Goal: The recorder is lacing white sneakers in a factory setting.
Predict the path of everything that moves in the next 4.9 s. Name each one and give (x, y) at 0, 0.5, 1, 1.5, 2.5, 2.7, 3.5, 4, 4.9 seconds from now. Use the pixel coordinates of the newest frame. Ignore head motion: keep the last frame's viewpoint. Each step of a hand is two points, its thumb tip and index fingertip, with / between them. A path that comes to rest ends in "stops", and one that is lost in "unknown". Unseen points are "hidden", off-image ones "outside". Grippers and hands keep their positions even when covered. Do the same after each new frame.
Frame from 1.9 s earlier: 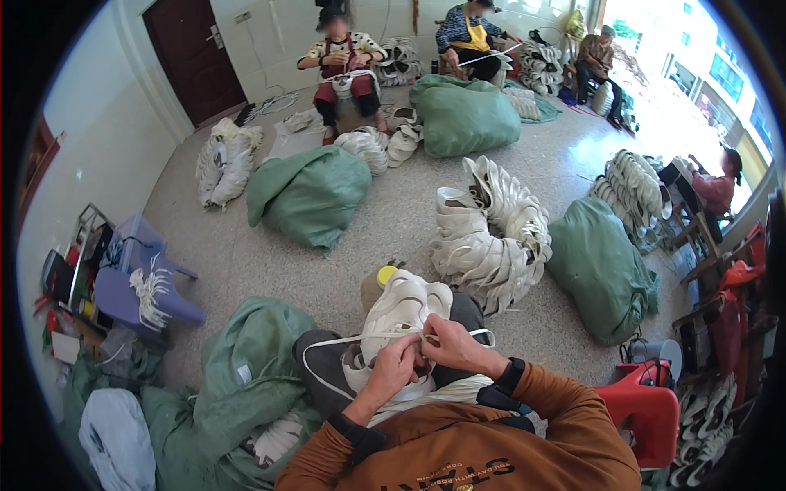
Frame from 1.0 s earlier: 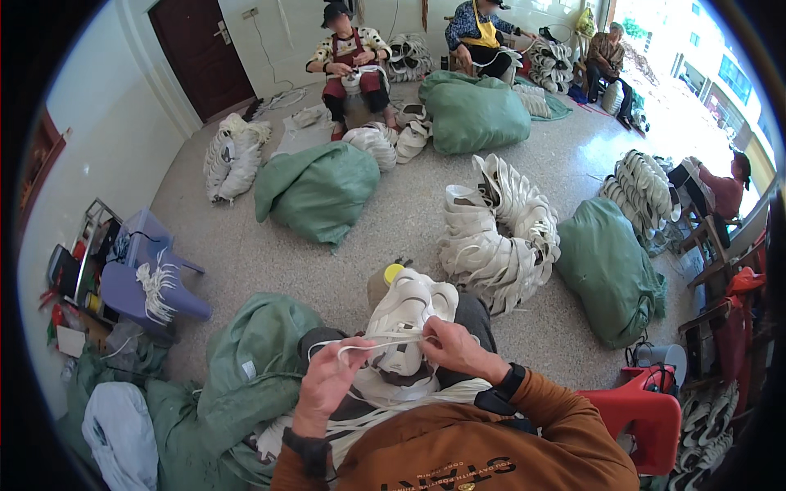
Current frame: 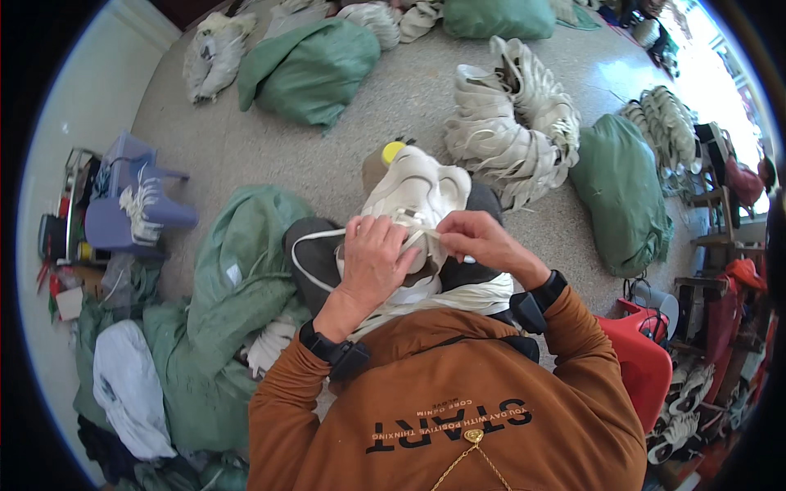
white sneaker: (405, 203) (397, 211) (393, 215) (400, 204) (400, 214) (400, 214) (402, 213) (401, 211) (399, 204)
white shoelace: (415, 230) (393, 229) (399, 247) (413, 222) (450, 209) (447, 209) (424, 207) (425, 210) (439, 207)
left hand: (413, 251)/(403, 241) (372, 292)/(365, 294) (320, 381)/(316, 380) (391, 230)/(394, 218) (366, 224)/(368, 221) (369, 212)/(366, 208) (379, 206)/(380, 204) (382, 213)/(381, 207) (377, 218)/(375, 213)
right hand: (442, 240)/(440, 242) (425, 238)/(435, 229) (431, 238)/(428, 218) (443, 238)/(440, 222) (555, 188)/(546, 183) (539, 198)/(531, 191) (463, 220)/(457, 217) (430, 235)/(423, 226) (391, 230)/(394, 221)

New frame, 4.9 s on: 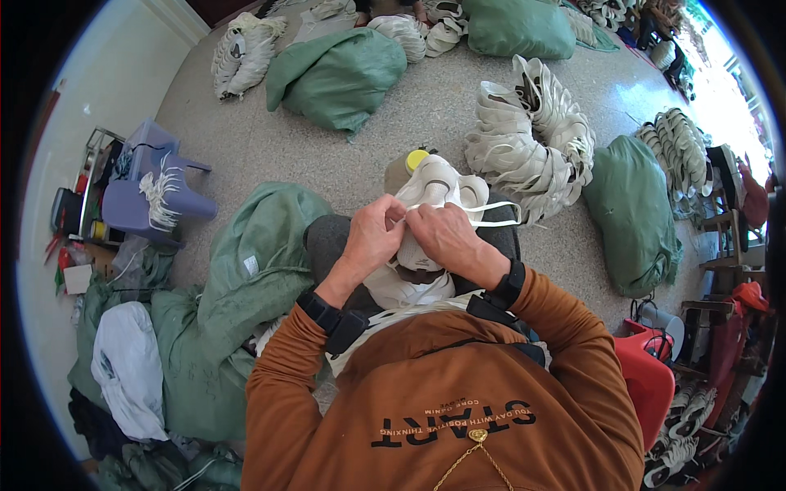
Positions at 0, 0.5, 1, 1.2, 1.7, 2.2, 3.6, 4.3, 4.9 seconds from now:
white shoelace: (464, 212) (456, 210) (469, 236) (458, 237) (436, 224) (433, 227) stops
left hand: (404, 217)/(403, 212) (408, 218)/(407, 214) (410, 226)/(412, 203) (408, 227)/(416, 207) (419, 249)/(422, 242) (404, 225)/(407, 214) (416, 226)/(411, 218) (445, 278)/(438, 271) (395, 255)/(396, 250)
right hand: (417, 230)/(420, 222) (419, 229)/(428, 224) (568, 292)/(574, 301) (554, 295)/(559, 297) (456, 242)/(460, 237) (458, 250)/(468, 250) (445, 230)/(449, 234) (451, 255)/(460, 237) (454, 250)/(461, 248)

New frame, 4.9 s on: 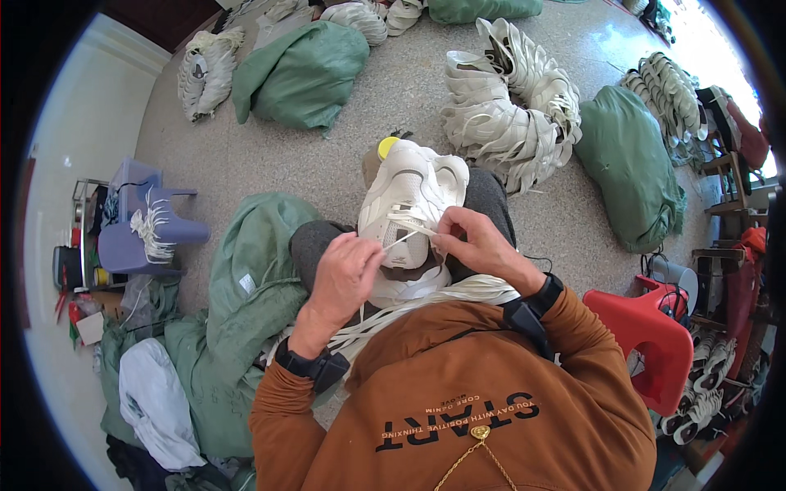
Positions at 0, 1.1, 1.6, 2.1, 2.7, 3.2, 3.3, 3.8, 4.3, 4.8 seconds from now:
white shoelace: (411, 226) (421, 233) (418, 226) (417, 225) (413, 214) (441, 207) (444, 205) (398, 214) (394, 213) (391, 220)
left hand: (377, 257)/(377, 252) (410, 241)/(408, 224) (415, 230)/(411, 220) (408, 223)/(407, 219) (307, 231)/(313, 221) (430, 238)/(415, 238) (432, 238)/(415, 235) (432, 238)/(419, 220) stops
right hand: (440, 239)/(448, 236) (454, 282)/(448, 290) (440, 259)/(457, 255) (433, 253)/(448, 254) (566, 227)/(566, 256) (661, 201)/(658, 213) (671, 199)/(666, 201) (452, 226)/(445, 225) (437, 211)/(443, 213) (436, 225)/(438, 219)

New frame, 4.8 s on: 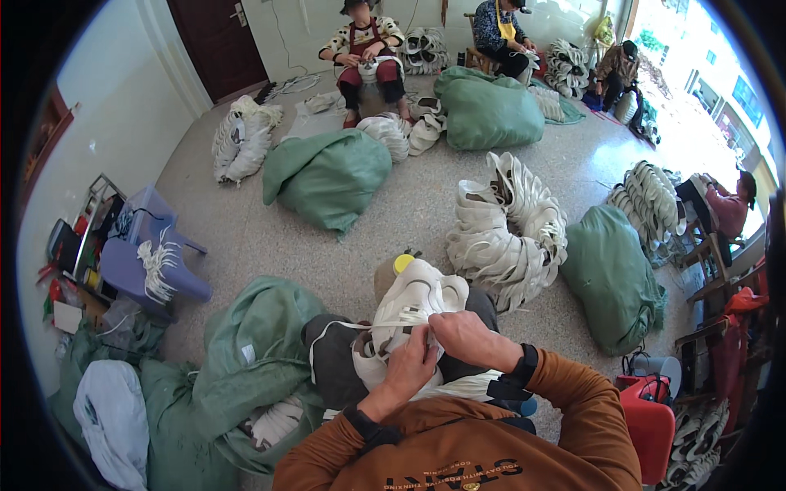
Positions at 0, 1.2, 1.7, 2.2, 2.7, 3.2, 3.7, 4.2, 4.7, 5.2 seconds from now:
white shoelace: (400, 323) (409, 318) (409, 320) (394, 325) (417, 321) (404, 325) (396, 328) (405, 306) (435, 304) (418, 308)
left hand: (435, 345)/(429, 328) (427, 341)/(425, 325) (419, 330)/(423, 329) (332, 350)/(333, 350) (406, 341)/(407, 328) (364, 337)/(368, 333) (365, 362)/(362, 347) (396, 329)/(402, 316) (371, 329)/(378, 322) (326, 325)/(331, 322)
right hand: (438, 331)/(440, 327) (428, 327)/(436, 322) (422, 333)/(432, 327) (441, 326)/(444, 320) (441, 335)/(443, 331) (441, 334)/(447, 327) (438, 337)/(438, 317) (413, 330)/(410, 323) (487, 277)/(481, 278) (502, 280)/(495, 285)

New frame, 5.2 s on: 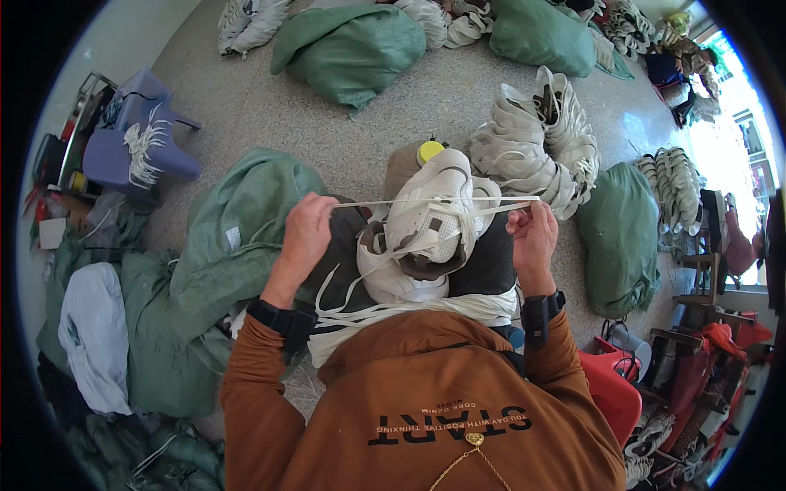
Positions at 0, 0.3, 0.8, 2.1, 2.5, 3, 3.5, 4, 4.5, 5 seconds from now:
white shoelace: (442, 204) (450, 208) (461, 213) (446, 208) (444, 203) (450, 220) (456, 228) (446, 219) (468, 189) (449, 205)
left hand: (330, 208)/(335, 205) (369, 211)/(366, 210) (414, 202)/(412, 201) (414, 224)/(413, 203) (403, 214)/(408, 201) (409, 221)/(404, 201) (424, 222)/(428, 206) (415, 217)/(409, 208) (442, 246)/(439, 233) (421, 226)/(421, 222)
right hand: (538, 199)/(530, 202) (562, 186)/(557, 188) (545, 212)/(544, 207) (448, 237)/(438, 223) (430, 229)/(430, 222) (504, 251)/(513, 259) (525, 254)/(527, 252) (471, 248)/(482, 259) (509, 201)/(502, 191) (451, 256)/(461, 236)

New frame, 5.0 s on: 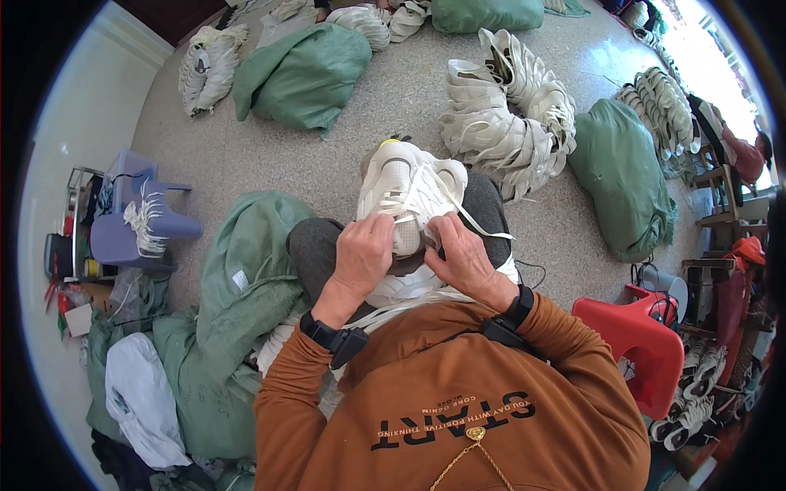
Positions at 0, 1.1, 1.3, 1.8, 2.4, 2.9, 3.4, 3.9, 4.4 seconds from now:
white sneaker: (397, 203) (388, 203) (393, 208) (397, 207) (399, 206) (398, 207) (400, 208) (397, 209) (396, 221)
white shoelace: (413, 199) (392, 215) (441, 212) (455, 205) (412, 201) (410, 203) (411, 206) (406, 204) (393, 231)
left hand: (391, 227)/(389, 223) (372, 244)/(378, 232) (382, 273)/(381, 254) (371, 243)/(377, 252) (388, 236)/(390, 231) (395, 241)/(401, 223) (401, 232)/(411, 224) (409, 238)/(414, 224) (410, 231)/(412, 219)
right hand: (431, 247)/(432, 225) (405, 214)/(396, 212) (522, 161)/(513, 165) (635, 208)/(631, 197) (448, 210)/(446, 213) (429, 222)/(433, 220) (424, 232)/(427, 232) (420, 230)/(419, 222) (359, 192)/(367, 193)

